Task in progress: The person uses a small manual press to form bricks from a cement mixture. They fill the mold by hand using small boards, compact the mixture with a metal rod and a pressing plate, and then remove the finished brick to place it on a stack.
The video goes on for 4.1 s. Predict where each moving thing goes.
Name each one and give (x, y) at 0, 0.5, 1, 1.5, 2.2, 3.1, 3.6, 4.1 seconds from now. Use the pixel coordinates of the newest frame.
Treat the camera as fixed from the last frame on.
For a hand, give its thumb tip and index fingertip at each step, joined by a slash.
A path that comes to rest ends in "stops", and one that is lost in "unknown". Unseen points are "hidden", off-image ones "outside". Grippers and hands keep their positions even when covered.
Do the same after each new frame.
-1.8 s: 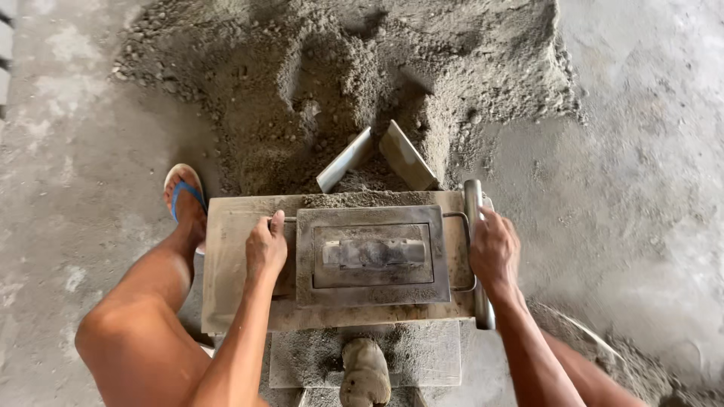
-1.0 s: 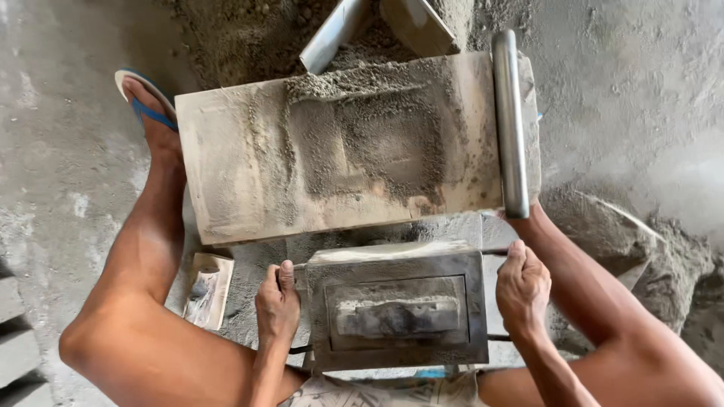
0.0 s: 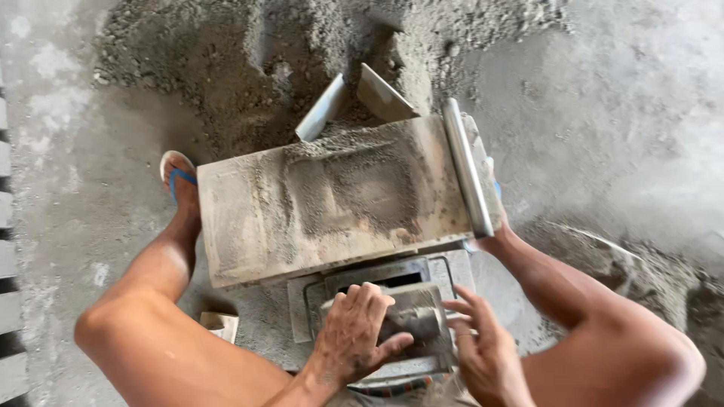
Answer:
gray pressing plate with handle: (390, 322) (387, 324) (264, 224) (221, 215) (233, 219) stops
fresh cement brick: (413, 296) (413, 296) (413, 296) (413, 296) (387, 318) hidden hidden hidden
left hand: (414, 344)/(388, 312) (417, 358)/(401, 316) (287, 238)/(249, 226) (235, 211)/(191, 207) (300, 288)/(338, 295) unknown
right hand: (458, 326)/(453, 293) (457, 349)/(456, 303) (282, 225)/(264, 184) (248, 199)/(227, 161) (442, 281)/(421, 293) unknown

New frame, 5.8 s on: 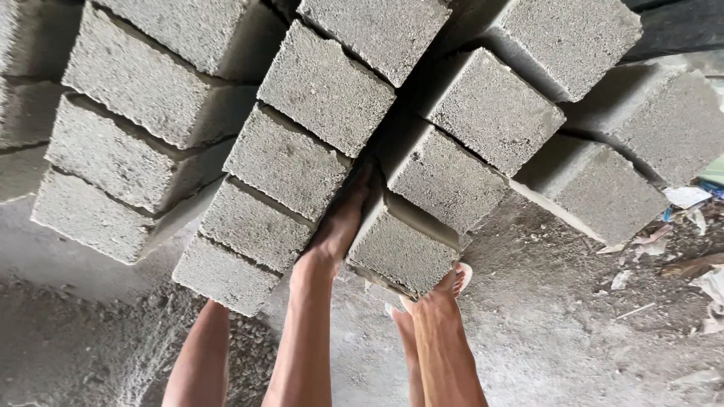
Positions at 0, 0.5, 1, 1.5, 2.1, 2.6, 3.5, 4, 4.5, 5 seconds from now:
fresh cement brick: (405, 246) (401, 246) (383, 246) (250, 295) hidden hidden hidden hidden hidden hidden
black rectangular base plate: hidden hidden (373, 273) outside hidden hidden outside outside outside outside
left hand: (244, 260)/(246, 247) (225, 265)/(241, 262) (319, 219)/(346, 233) outside unknown
right hand: (397, 329)/(413, 287) (356, 237)/(373, 206) (416, 253)/(394, 243) outside unknown

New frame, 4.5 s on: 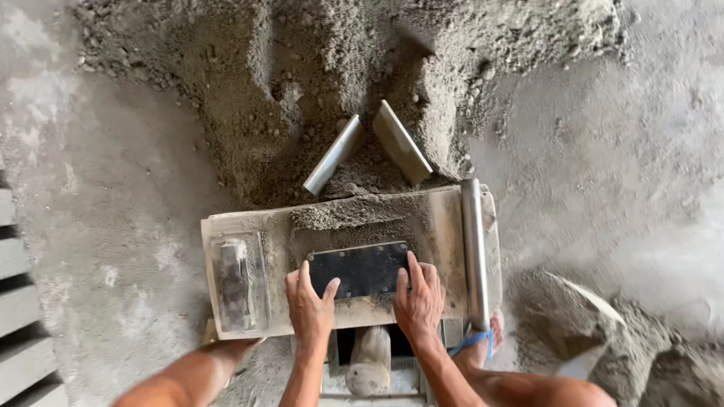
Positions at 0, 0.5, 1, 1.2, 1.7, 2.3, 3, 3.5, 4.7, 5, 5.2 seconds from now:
metal brick mold with handles: (379, 356) (379, 356) (379, 356) (379, 356) (401, 383) (363, 278) (362, 265) stops
small scraper board: (334, 155) (334, 155) (334, 155) (334, 155) (334, 155) (334, 155) (307, 156) (238, 116) (278, 160) (265, 133) (265, 148)
small scraper board: (400, 142) (400, 142) (400, 142) (400, 142) (400, 142) (400, 142) (343, 133) (314, 84) (330, 133) (350, 113) (363, 127)
left hand: (337, 287)/(304, 272) (330, 299)/(308, 297) (338, 383)/(338, 375) (327, 370)/(320, 379) (318, 398)/outside (252, 300)/(269, 309) (312, 177)/(302, 179) (239, 132)/(238, 137) (288, 180)/(289, 188) (274, 164)/(275, 164) (275, 188)/(280, 181)
right hand: (403, 282)/(412, 264) (410, 272)/(415, 255) (445, 340)/(439, 330) (455, 332)/(458, 312) (464, 341)/(472, 353) (440, 236)/(428, 244) (367, 150)/(371, 139) (346, 103)/(342, 98) (351, 158)/(354, 163) (367, 144)/(368, 146) (378, 157)/(374, 165)

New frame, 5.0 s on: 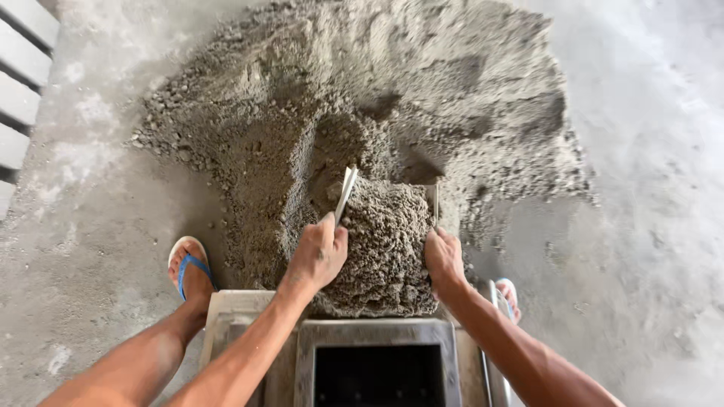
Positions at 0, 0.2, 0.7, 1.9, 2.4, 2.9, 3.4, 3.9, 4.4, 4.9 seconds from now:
small scraper board: (343, 203) (347, 230) (361, 284) (285, 314) (335, 335) (340, 345) (383, 345) (344, 354) (388, 375) (301, 320)
small scraper board: (433, 215) (456, 237) (439, 283) (358, 290) (372, 375) (465, 380) outside (422, 353) outside (493, 371)
left hand: (342, 240)/(339, 236) (343, 277)/(346, 266) (345, 326)/(346, 321) (288, 363)/(284, 363) (323, 406)/(318, 367) (329, 405)/(334, 384) (345, 374)/(371, 356) outside/(332, 380) outside/(387, 378) (282, 388)/(292, 346)
right hand: (432, 243)/(429, 242) (451, 273)/(440, 275) (470, 335)/(450, 351) (367, 299)/(372, 301) (408, 397)/(383, 392) outside outside outside/(455, 373) outside outside

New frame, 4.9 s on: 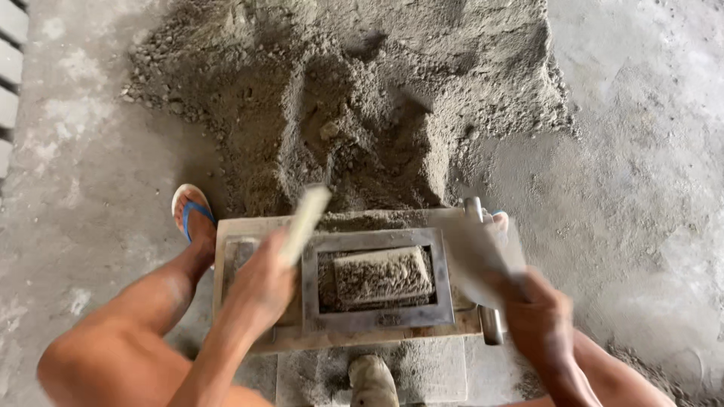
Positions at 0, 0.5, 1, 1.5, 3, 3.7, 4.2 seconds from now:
small scraper board: (302, 226) (311, 188) (351, 174) (354, 183) stops
small scraper board: (475, 260) (489, 213) (393, 168) (411, 179) stops
wooden tamping plate with handle: hidden hidden hidden (169, 368) (75, 369) (386, 274) (383, 268)
metal rod: (483, 277) (483, 277) (483, 277) (483, 277) (483, 277) (487, 269) (519, 264)
left hand: (291, 278)/(296, 247) (302, 194)/(301, 196) (338, 187)/(336, 180) (278, 295)/(274, 237) (67, 391)/(48, 350) (446, 298)/(422, 265) (440, 292)/(417, 266)
right hand: (501, 304)/(491, 308) (489, 206)/(494, 217) (399, 174)/(407, 161) (299, 242)/(300, 213) (59, 308)/(95, 312) (475, 263)/(494, 258) (518, 249)/(507, 260)

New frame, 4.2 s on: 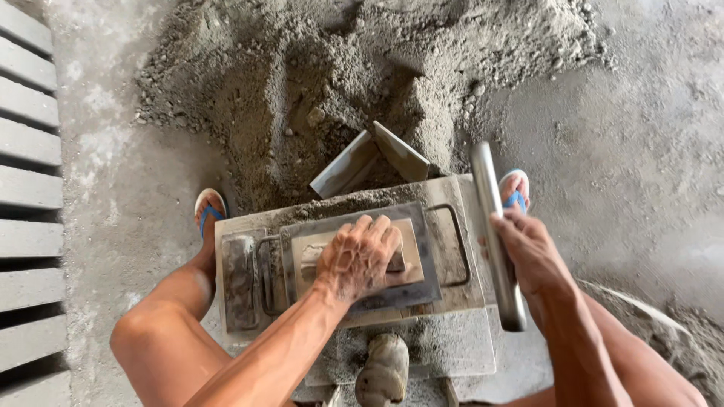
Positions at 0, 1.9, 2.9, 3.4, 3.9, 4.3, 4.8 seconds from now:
wooden tamping plate with handle: (358, 256) (352, 270) (351, 262) (347, 258) (353, 261) (341, 254) (70, 348)
metal rod: (498, 237) (368, 330) (374, 293) (382, 312) (439, 283) stops
left hand: (409, 277)/(384, 251) (318, 324)/(307, 248) (326, 320)/(309, 247) (322, 322)/(311, 244) (368, 299)/(353, 242) (359, 300)/(337, 256) (95, 377)/(61, 347)
right hand: (494, 221)/(487, 234) (345, 306)/(344, 330) (353, 327)/(358, 323) (373, 304)/(364, 326) (468, 287)/(464, 299) (430, 302)/(423, 270) (85, 367)/(49, 343)

